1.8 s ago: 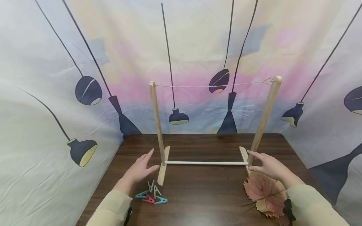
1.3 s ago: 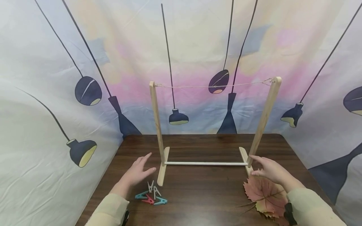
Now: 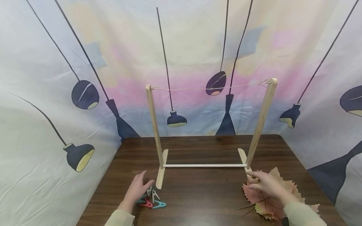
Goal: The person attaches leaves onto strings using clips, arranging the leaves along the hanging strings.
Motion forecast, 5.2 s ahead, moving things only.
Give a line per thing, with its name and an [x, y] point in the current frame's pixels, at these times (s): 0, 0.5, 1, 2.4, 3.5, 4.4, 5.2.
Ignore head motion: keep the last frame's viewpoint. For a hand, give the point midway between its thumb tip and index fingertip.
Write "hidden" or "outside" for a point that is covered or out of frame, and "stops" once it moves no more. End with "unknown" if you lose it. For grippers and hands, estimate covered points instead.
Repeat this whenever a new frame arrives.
gray clothes clip: [149, 191] [149, 191] [149, 191] [147, 188] [149, 187] [148, 186] [145, 181]
red-orange maple leaf: [261, 198] [261, 198] [261, 198] [261, 198] [264, 191] stops
left hand: [143, 176] [141, 178] [142, 182] [144, 184] [146, 185] [146, 187] [141, 181]
right hand: [244, 181] [243, 185] [242, 190] [241, 205] [240, 206] [239, 201] [239, 196]

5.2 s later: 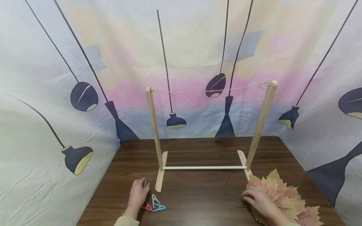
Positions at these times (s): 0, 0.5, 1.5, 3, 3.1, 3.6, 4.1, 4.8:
gray clothes clip: [145, 184] [147, 179] [159, 170] [179, 155] [179, 155] [180, 154] [186, 144] [191, 127]
red-orange maple leaf: [266, 193] [267, 195] [264, 200] [262, 198] [262, 197] [255, 188] [254, 178] [250, 164]
left hand: [140, 183] [144, 178] [156, 170] [175, 154] [175, 154] [175, 153] [181, 141] [186, 125]
right hand: [239, 198] [240, 195] [249, 185] [254, 168] [254, 166] [249, 159] [251, 150] [247, 139]

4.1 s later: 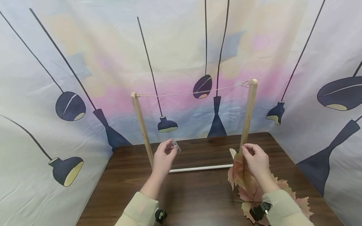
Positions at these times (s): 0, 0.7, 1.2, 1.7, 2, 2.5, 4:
gray clothes clip: [176, 146] [179, 129] [183, 119] [185, 110] [193, 111] [197, 98] [212, 78]
red-orange maple leaf: [244, 175] [239, 161] [239, 156] [239, 154] [236, 152] [231, 148] [231, 142]
left hand: [171, 143] [174, 127] [179, 117] [182, 108] [190, 109] [193, 95] [209, 74]
right hand: [239, 147] [235, 137] [235, 132] [235, 129] [232, 126] [229, 121] [226, 115]

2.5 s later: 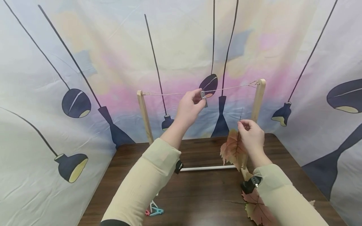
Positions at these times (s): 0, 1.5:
gray clothes clip: [204, 97] [220, 78]
left hand: [200, 94] [216, 74]
right hand: [235, 122] [232, 115]

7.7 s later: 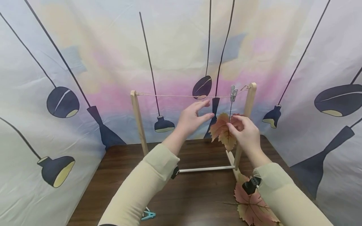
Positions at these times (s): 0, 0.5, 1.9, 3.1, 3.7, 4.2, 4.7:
left hand: [208, 107] [200, 125] [181, 163] [172, 178] [162, 185] [154, 189] [145, 194]
right hand: [227, 120] [226, 134] [224, 172] [224, 194] [224, 199] [225, 202] [225, 204]

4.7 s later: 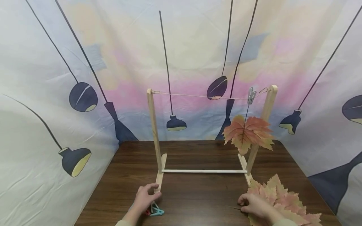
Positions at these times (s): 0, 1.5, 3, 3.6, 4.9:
blue clothes clip: hidden [133, 203] [133, 202] [132, 198] [144, 171]
red and yellow maple leaf: [265, 212] [266, 211] [264, 209] [261, 211] [253, 206]
left hand: [155, 191] [129, 199] [130, 202] [129, 196] [140, 171]
right hand: [236, 209] [236, 213] [233, 206] [232, 197] [230, 180]

